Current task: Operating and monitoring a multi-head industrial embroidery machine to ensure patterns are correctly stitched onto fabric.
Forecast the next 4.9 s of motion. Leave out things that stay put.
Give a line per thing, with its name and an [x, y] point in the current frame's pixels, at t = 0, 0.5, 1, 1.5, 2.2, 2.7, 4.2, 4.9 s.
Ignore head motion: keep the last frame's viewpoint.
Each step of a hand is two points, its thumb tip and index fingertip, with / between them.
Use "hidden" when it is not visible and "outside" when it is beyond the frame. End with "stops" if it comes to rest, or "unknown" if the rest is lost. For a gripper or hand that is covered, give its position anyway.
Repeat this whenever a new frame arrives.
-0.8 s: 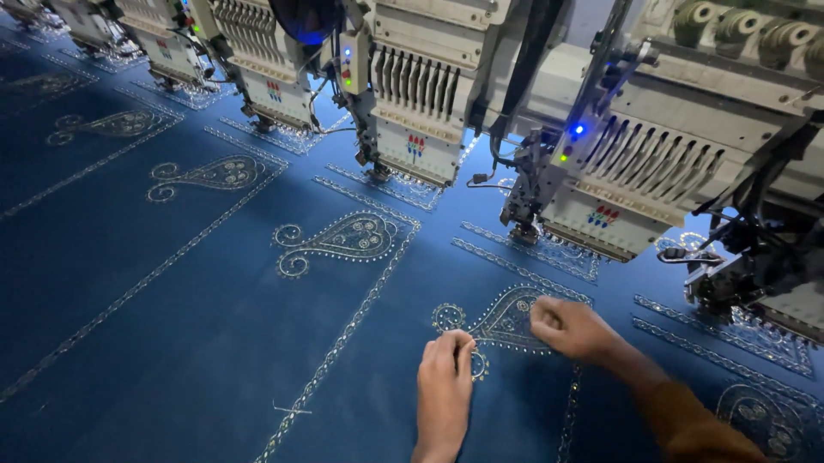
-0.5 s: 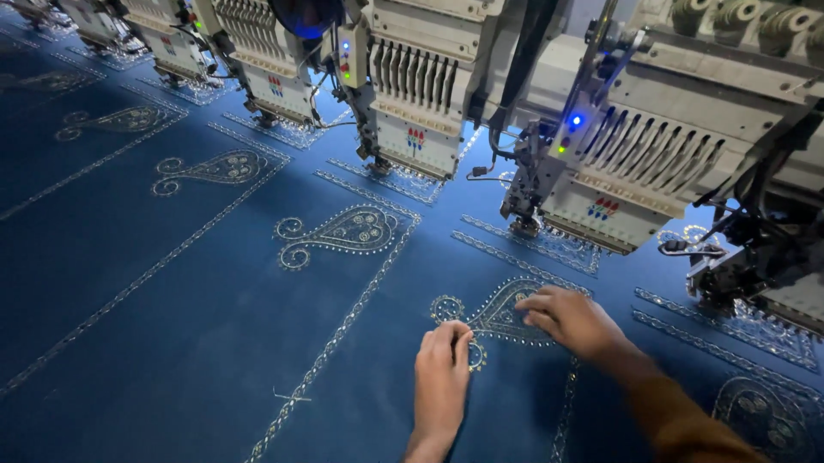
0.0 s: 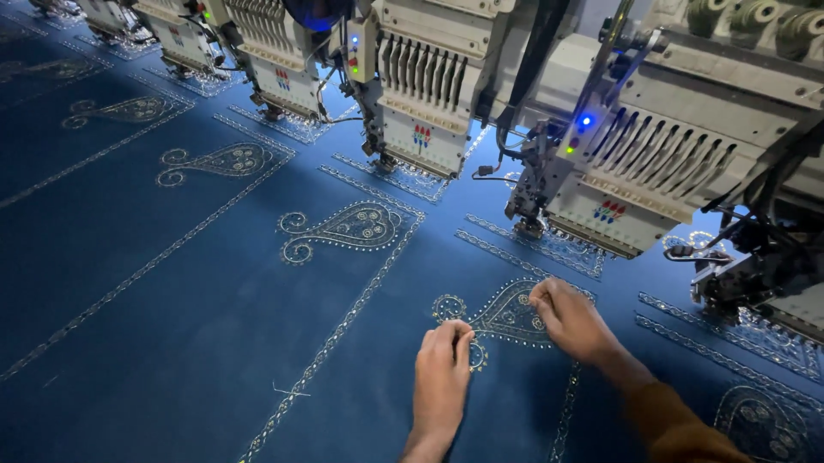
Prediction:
left hand: [469, 336]/[472, 339] [471, 334]/[474, 342] [471, 334]/[474, 339] [470, 331]/[475, 337] [465, 329]/[470, 338] [465, 330]/[470, 334] [490, 338]/[483, 334] [474, 317]/[478, 327]
right hand: [534, 298]/[533, 307] [528, 316]/[522, 312] [524, 314]/[528, 317] [515, 305]/[526, 316] [510, 297]/[524, 312] [507, 315]/[512, 336] [523, 303]/[518, 310] [529, 313]/[526, 337]

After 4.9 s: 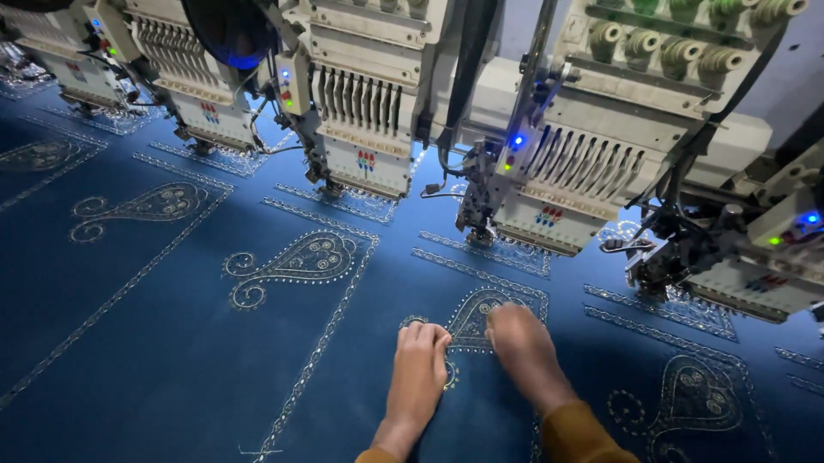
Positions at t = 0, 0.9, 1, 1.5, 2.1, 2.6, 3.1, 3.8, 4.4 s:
left hand: [443, 337]/[448, 346] [443, 338]/[447, 344] [443, 344]/[448, 346] [444, 416]/[422, 367] [435, 370]/[437, 377] [438, 398]/[447, 400] [440, 363]/[436, 371] [422, 351]/[431, 359] [445, 367]/[450, 365]
right hand: [494, 323]/[494, 347] [489, 350]/[477, 348] [491, 361]/[480, 360] [458, 401]/[455, 398] [466, 400]/[460, 398] [448, 406]/[447, 404] [452, 404]/[451, 400] [510, 357]/[511, 355] [476, 399]/[475, 396]

